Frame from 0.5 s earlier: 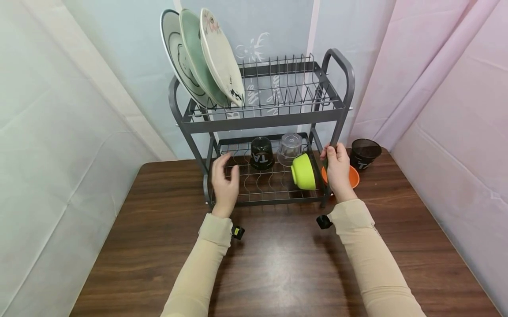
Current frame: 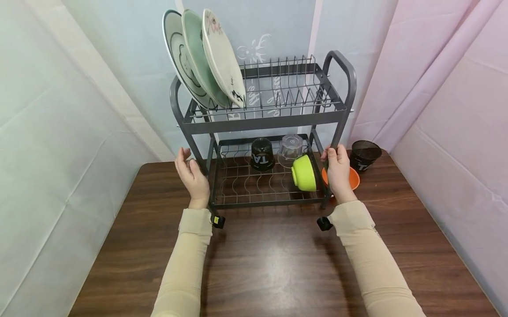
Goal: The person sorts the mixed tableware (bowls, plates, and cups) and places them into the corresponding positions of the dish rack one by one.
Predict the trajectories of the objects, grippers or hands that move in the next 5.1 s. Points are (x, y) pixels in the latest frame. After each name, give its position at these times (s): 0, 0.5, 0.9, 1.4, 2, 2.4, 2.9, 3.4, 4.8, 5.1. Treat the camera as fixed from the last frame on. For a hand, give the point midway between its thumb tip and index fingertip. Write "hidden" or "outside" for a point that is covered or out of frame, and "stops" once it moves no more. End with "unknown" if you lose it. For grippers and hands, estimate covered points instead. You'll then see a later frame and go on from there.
orange bowl: (352, 178) (352, 178) (352, 178) (352, 178) (352, 178) (331, 177) (334, 179) (341, 179) hidden hidden
left hand: (189, 154) (199, 155) (199, 154) (199, 155) (199, 154) (199, 154) (199, 155) (199, 154) (200, 158) (245, 177)
right hand: (333, 148) (334, 148) (334, 146) (362, 159) (363, 181) (359, 185) (363, 190) (370, 190) (359, 187) (341, 192)

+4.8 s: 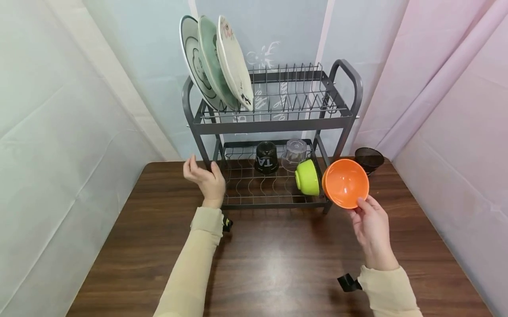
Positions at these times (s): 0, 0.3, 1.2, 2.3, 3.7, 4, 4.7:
orange bowl: (346, 183) (334, 189) (294, 198) (279, 187) (278, 179) (282, 178) (285, 176)
left hand: (208, 158) (252, 178) (288, 203) (279, 192) (280, 181) (286, 180) (289, 177)
right hand: (363, 191) (345, 195) (308, 206) (328, 188) (343, 143) stops

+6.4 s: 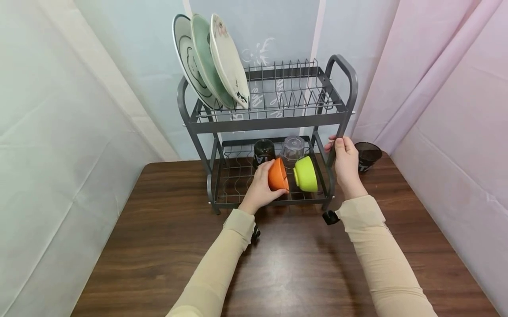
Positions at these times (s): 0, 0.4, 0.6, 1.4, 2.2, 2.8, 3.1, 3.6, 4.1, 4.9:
dark translucent cup with lettering: (367, 156) (367, 156) (367, 156) (367, 156) (362, 157) (365, 165) (367, 166) (368, 176) (321, 192) (289, 200)
left hand: (285, 175) (284, 176) (284, 176) (284, 177) (284, 177) (284, 178) (284, 177) (282, 177) (289, 184) (277, 184)
right hand: (339, 137) (339, 140) (344, 151) unknown

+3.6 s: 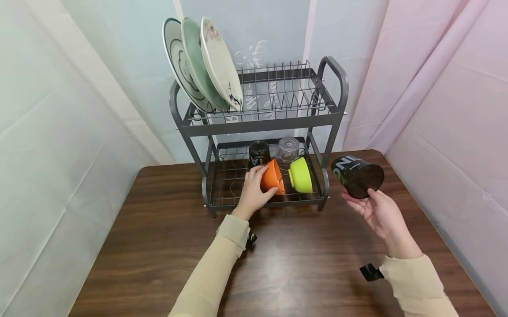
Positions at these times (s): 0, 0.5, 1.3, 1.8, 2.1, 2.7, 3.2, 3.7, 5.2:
dark translucent cup with lettering: (357, 176) (311, 192) (281, 201) (253, 181) (242, 177) (237, 166) (232, 158) stops
left hand: (277, 178) (283, 185) (271, 186) (242, 172) (232, 168) (228, 159) (227, 150) (232, 149) (232, 151)
right hand: (367, 185) (324, 196) (305, 203) (322, 173) (338, 150) (334, 135) stops

